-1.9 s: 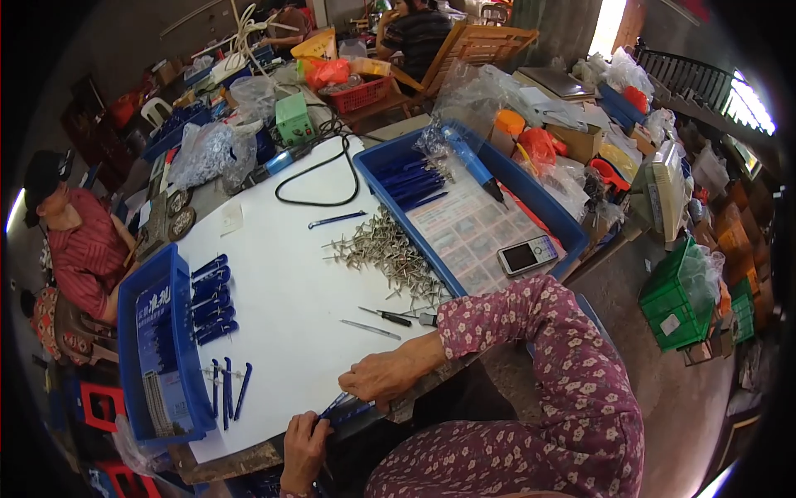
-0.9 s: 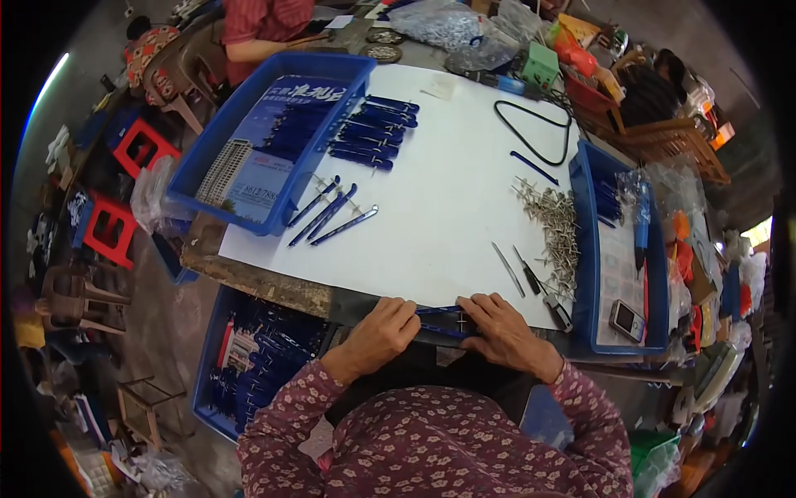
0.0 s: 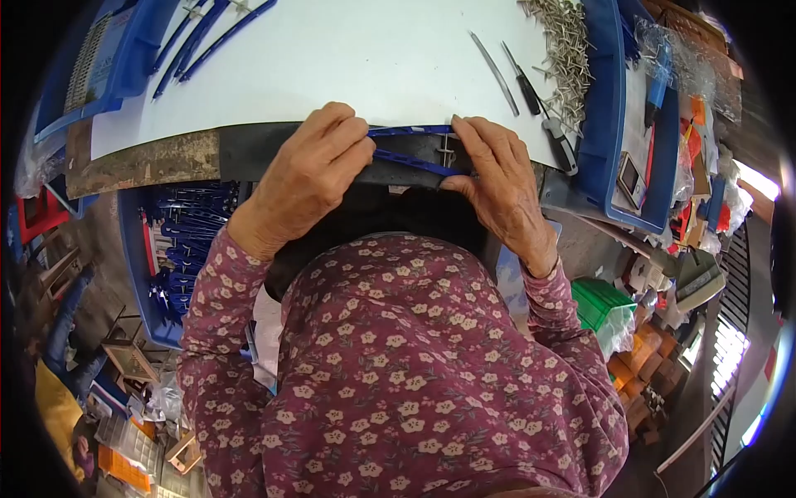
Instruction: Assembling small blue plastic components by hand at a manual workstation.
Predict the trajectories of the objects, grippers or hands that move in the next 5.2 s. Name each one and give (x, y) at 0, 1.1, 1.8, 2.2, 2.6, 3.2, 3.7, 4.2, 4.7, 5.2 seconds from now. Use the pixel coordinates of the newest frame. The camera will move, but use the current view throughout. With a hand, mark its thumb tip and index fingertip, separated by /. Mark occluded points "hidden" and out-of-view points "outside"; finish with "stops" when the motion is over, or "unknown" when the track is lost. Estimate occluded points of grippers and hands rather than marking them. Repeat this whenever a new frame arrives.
blue two-piece plastic clip with metal pin: (412, 146) (389, 153) (388, 155) (218, 167) (367, 148) (373, 150) (248, 164) (316, 141) (351, 154) (296, 150)
left hand: (355, 158)/(362, 145) (334, 159)/(335, 152) (334, 156)/(333, 150) (181, 187)/(184, 174) (313, 155)/(318, 146) (310, 154)/(321, 139) (199, 184)/(208, 168) (254, 153)/(263, 139) (298, 164)/(304, 148) (241, 159)/(253, 141)
right hand: (450, 185)/(459, 121) (425, 190)/(429, 131) (426, 190)/(428, 136) (274, 191)/(264, 163) (409, 179)/(408, 133) (419, 181)/(415, 139) (306, 185)/(295, 152) (377, 170)/(358, 131) (408, 178)/(399, 143) (354, 172)/(340, 141)

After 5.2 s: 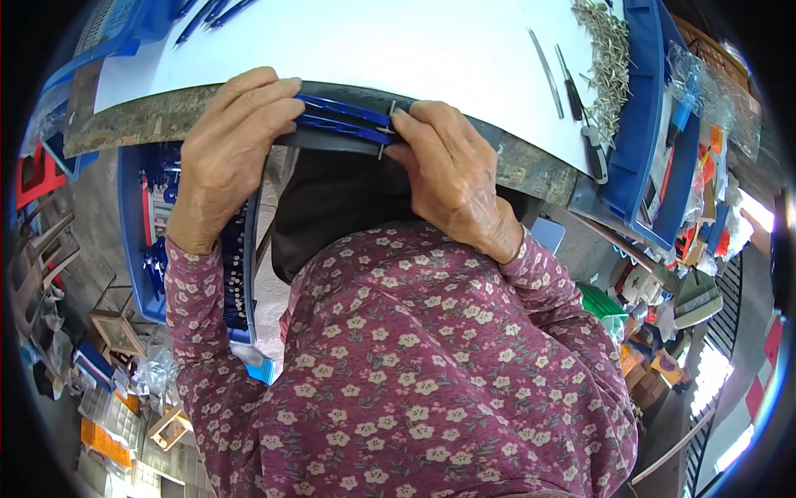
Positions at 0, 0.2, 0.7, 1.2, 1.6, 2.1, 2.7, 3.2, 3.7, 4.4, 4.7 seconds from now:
blue two-piece plastic clip with metal pin: (342, 118) (295, 120) (288, 119) (343, 115) (335, 137) (375, 138) (439, 61) (437, 57) (424, 66) (413, 82) (421, 85)
left hand: (276, 121)/(295, 102) (227, 126)/(250, 106) (219, 129)/(234, 107) (267, 122)/(297, 95) (296, 180)/(299, 139) (383, 193)/(376, 171) (444, 119)/(439, 98) (446, 105)/(438, 89) (433, 114)/(427, 99) (418, 130)/(416, 114) (423, 133)/(420, 120)
right hand: (399, 152)/(396, 116) (355, 144)/(348, 112) (343, 139)/(340, 107) (393, 131)/(400, 103) (393, 120)/(377, 94) (402, 95)/(380, 65) (468, 22)/outside (465, 22)/outside (451, 29)/(443, 2) (409, 68)/(408, 40) (421, 56)/(413, 56)

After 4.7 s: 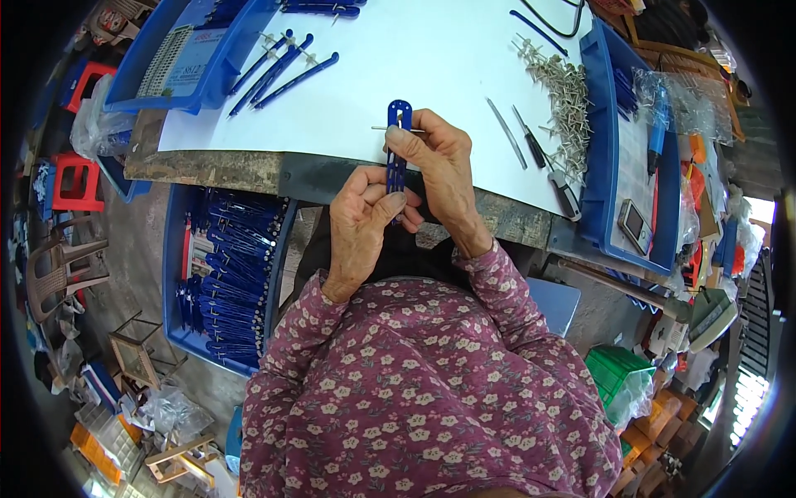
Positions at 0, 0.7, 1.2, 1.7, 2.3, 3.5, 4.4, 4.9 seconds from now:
blue two-piece plastic clip with metal pin: (397, 154) (398, 158) (384, 161) (364, 111) (346, 59) outside hidden hidden
blue plastic strip with metal pin: (297, 80) (297, 80) (297, 80) (297, 80) (297, 80) (297, 80) (297, 80) (332, 62)
left hand: (401, 191)/(400, 182) (400, 193)/(400, 183) (379, 206)/(382, 191) (351, 139)/(356, 133) (329, 64)/(336, 60) (352, 74)/(346, 49) (308, 85)/(307, 74) (310, 81)/(311, 68)
right hand: (391, 132)/(391, 133) (393, 125)/(398, 153) (380, 154)/(380, 134) (414, 121)/(379, 87) (380, 65)/(369, 49) outside (406, 39)/(406, 30) (501, 65)/(502, 57)

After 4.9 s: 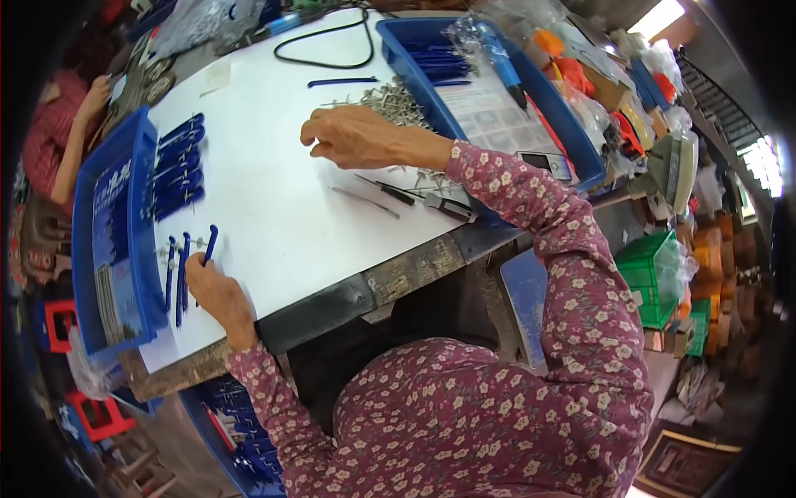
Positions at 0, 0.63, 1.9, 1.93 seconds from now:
blue plastic strip with metal pin: (208, 253) (214, 244) (226, 263) (232, 261)
left hand: (209, 267)/(202, 257) (210, 256)/(202, 238) (207, 252)/(213, 232) (212, 250)/(217, 230)
right hand: (317, 154)/(314, 144) (438, 64)/(430, 55) (400, 64)/(395, 70) (391, 72)/(384, 77)

